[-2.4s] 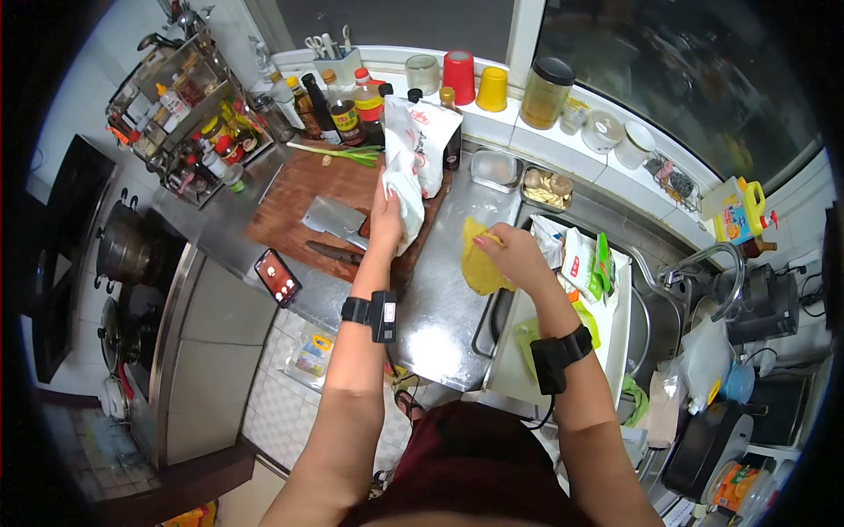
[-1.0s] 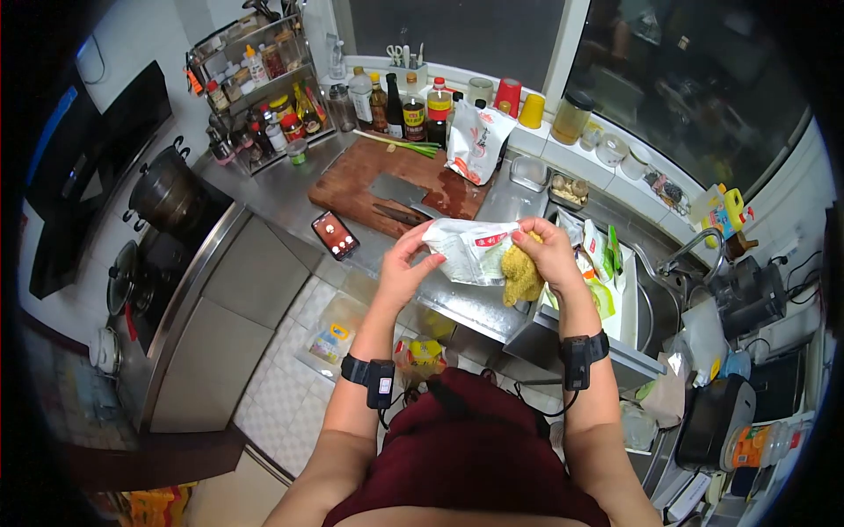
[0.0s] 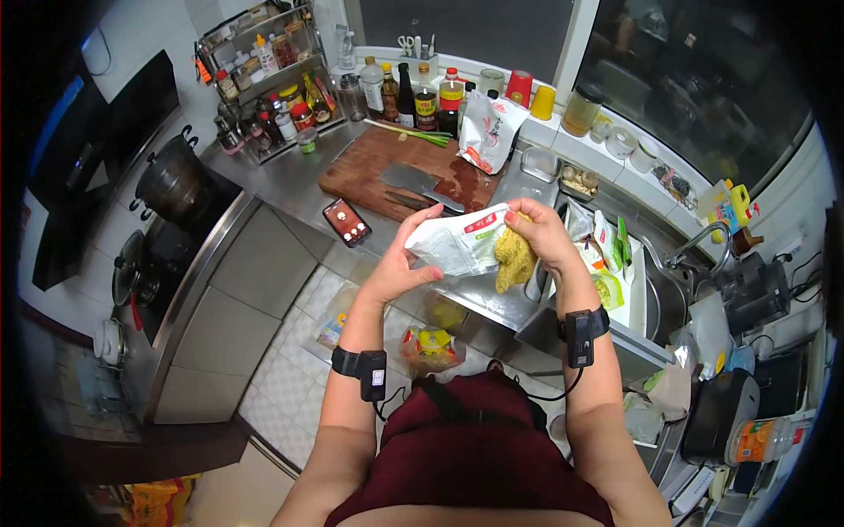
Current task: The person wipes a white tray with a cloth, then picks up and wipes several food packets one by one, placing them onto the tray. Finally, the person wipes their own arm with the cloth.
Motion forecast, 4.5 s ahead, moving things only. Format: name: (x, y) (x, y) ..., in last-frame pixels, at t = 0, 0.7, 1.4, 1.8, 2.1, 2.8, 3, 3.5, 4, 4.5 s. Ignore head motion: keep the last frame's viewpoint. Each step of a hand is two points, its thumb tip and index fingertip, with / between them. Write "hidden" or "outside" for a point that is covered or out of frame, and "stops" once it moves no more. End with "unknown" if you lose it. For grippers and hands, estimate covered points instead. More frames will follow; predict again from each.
yellow cloth: (513, 260) (467, 225) (417, 203) (425, 240) (417, 242) (411, 270) (413, 278) (445, 253) (472, 191) (436, 259)
white and green corn starch packet: (460, 242) (416, 232) (398, 236) (388, 222) (378, 209) (387, 211) (389, 212) (404, 197) (389, 201) (386, 208)
left hand: (444, 272)/(440, 215) (387, 216)/(413, 204) (366, 226)/(401, 200) (342, 216)/(369, 186) (324, 212)/(342, 176) (327, 215)/(347, 176) (323, 211)/(348, 171) (356, 207)/(358, 188) (339, 196)/(346, 181) (339, 196)/(349, 183)
right hand: (504, 215)/(502, 217) (459, 236)/(479, 204) (422, 199)/(421, 179) (445, 221)/(437, 212) (440, 229)/(437, 211) (435, 225)/(408, 214) (435, 228)/(415, 216) (466, 216)/(463, 203) (445, 219)/(458, 192) (425, 233)/(435, 225)

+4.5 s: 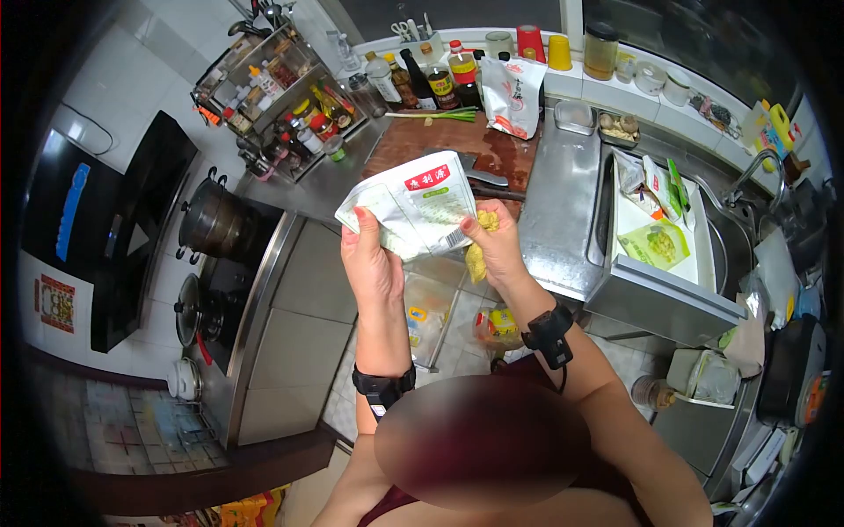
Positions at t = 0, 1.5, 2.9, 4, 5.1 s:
yellow cloth: (480, 246) (466, 244) (413, 223) (398, 210) (476, 225)
white and green corn starch packet: (413, 206) (397, 203) (395, 186) (372, 185) (379, 203)
left hand: (358, 207)/(367, 190) (339, 194)/(351, 180) (375, 206)/(385, 178) (346, 220)/(363, 184) (318, 231)/(339, 187)
right hand: (462, 221)/(472, 210) (460, 248)/(460, 209) (411, 243)/(404, 212) (383, 276)/(372, 228) (494, 184)/(486, 179)

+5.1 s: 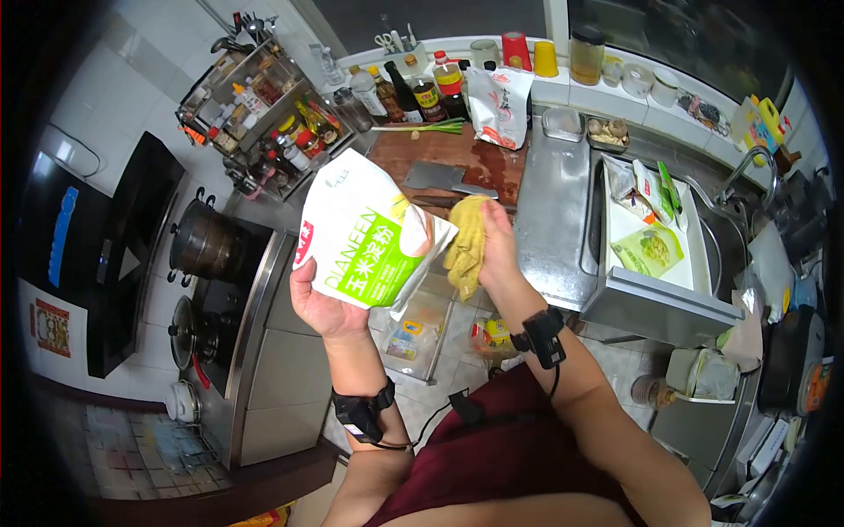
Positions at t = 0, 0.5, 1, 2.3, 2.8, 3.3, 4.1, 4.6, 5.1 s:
yellow cloth: (466, 245) (440, 241) (479, 245) (504, 257) (624, 219) (683, 230) (659, 231) (628, 199) (542, 138)
white and green corn starch packet: (365, 232) (374, 233) (369, 239) (465, 192) (631, 141) (665, 159) (628, 202) hidden hidden
left hand: (304, 264)/(323, 216) (315, 256)/(340, 210) (296, 264)/(316, 216) (401, 209)/(420, 169) (584, 134)/(597, 111) (652, 142)/(640, 128) (617, 200)/(603, 195) (606, 166)/(598, 163) (537, 146)/(530, 147)
right hand: (483, 203)/(474, 197) (427, 221)/(425, 193) (478, 221)/(478, 204) (529, 192)/(511, 191) (639, 175)/(627, 170) (682, 194)/(679, 191) (645, 200)/(641, 200) (615, 159)/(606, 157) (525, 102)/(535, 103)

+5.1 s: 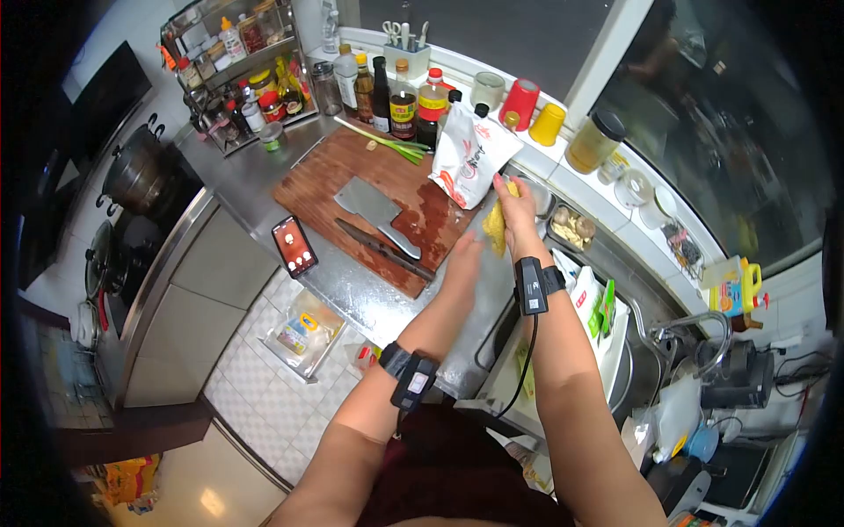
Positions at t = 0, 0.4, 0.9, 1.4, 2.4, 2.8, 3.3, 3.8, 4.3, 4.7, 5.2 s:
yellow cloth: (496, 221) (492, 205) (507, 228) (490, 262) (291, 307) (360, 284) (402, 248) (471, 296) (453, 342) (493, 325) (576, 271)
white and orange flour bag: (471, 155) (469, 157) (446, 187) (414, 212) (358, 192) (326, 248) (340, 274) (358, 283) (371, 333) (396, 338) (375, 282)
left hand: (481, 241)/(475, 231) (482, 213)/(480, 201) (424, 241)/(405, 216) (356, 318)/(366, 260) (242, 272)/(289, 210) (238, 323)/(303, 234) (258, 332)/(334, 244) (246, 327)/(333, 258) (301, 373)/(397, 291) (360, 380)/(425, 303) (257, 324)/(330, 271)
right hand: (496, 177)/(508, 178) (492, 167)/(493, 169) (518, 155)/(509, 160) (498, 176)/(490, 175) (302, 346)/(287, 291) (352, 267)/(375, 203) (356, 279)/(383, 212) (493, 311)/(575, 156) (407, 275)/(443, 207) (507, 241)/(515, 208) (641, 265)/(624, 208)

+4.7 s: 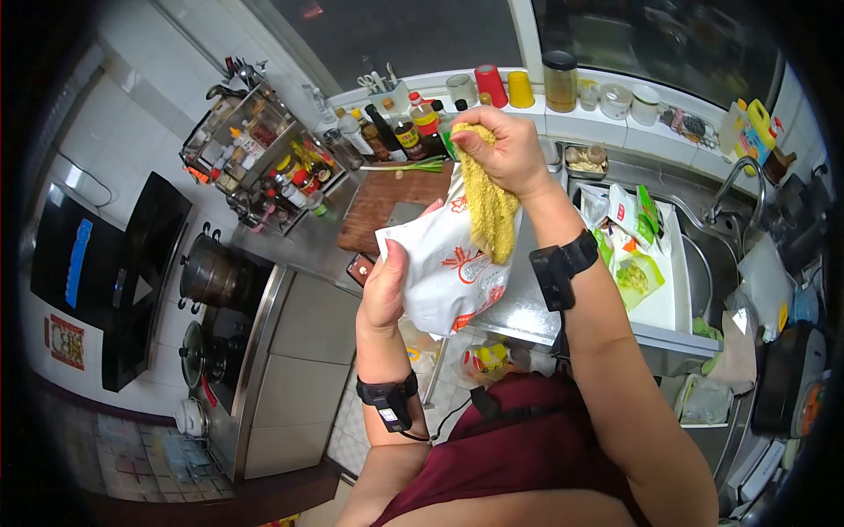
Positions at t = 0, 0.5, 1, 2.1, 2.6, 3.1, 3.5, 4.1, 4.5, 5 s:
yellow cloth: (487, 200) (541, 151) (477, 209) (419, 239) (465, 244) (476, 216) (488, 210) (446, 220) (456, 209) (470, 219)
white and orange flour bag: (446, 263) (421, 232) (431, 234) (400, 187) (392, 203) (399, 172) (390, 176) (376, 161) (357, 163) (364, 176)
left hand: (395, 236)/(439, 208) (333, 244)/(373, 211) (356, 235)/(403, 205) (334, 221)/(362, 174) (318, 233)/(345, 184) (384, 259)/(380, 214) (357, 232)/(386, 209) (347, 220)/(379, 189) (332, 229)/(368, 195) (323, 235)/(353, 201)
right hand: (453, 138)/(459, 126) (583, 120)/(542, 93) (453, 144)/(465, 136) (394, 290)/(384, 239) (483, 197)/(472, 183) (486, 172)/(486, 172) (493, 162)/(480, 165) (424, 251)/(421, 208) (434, 230)/(431, 189) (506, 182)/(473, 171)

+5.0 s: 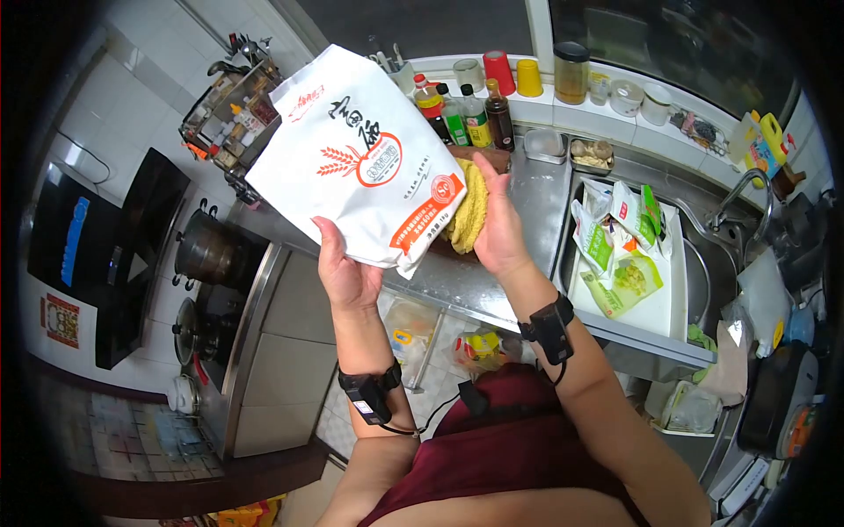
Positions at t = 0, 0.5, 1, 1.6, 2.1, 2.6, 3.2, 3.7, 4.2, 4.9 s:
yellow cloth: (468, 208) (469, 246) (386, 213) (408, 223) (487, 274) (507, 187) (606, 217) (639, 229) (549, 242) (380, 199)
white and orange flour bag: (359, 158) (355, 155) (351, 151) (325, 209) (372, 221) (357, 219) (366, 213) (371, 212) (371, 213) (361, 165)
right hand: (507, 172)/(474, 158) (506, 179)/(486, 184) (363, 282)/(338, 222) (398, 246)/(388, 194) (462, 221)/(445, 193) (508, 181)/(518, 154) (752, 207)/(744, 141) (766, 208)/(764, 156) (547, 226)/(557, 146) (364, 271)/(356, 195)

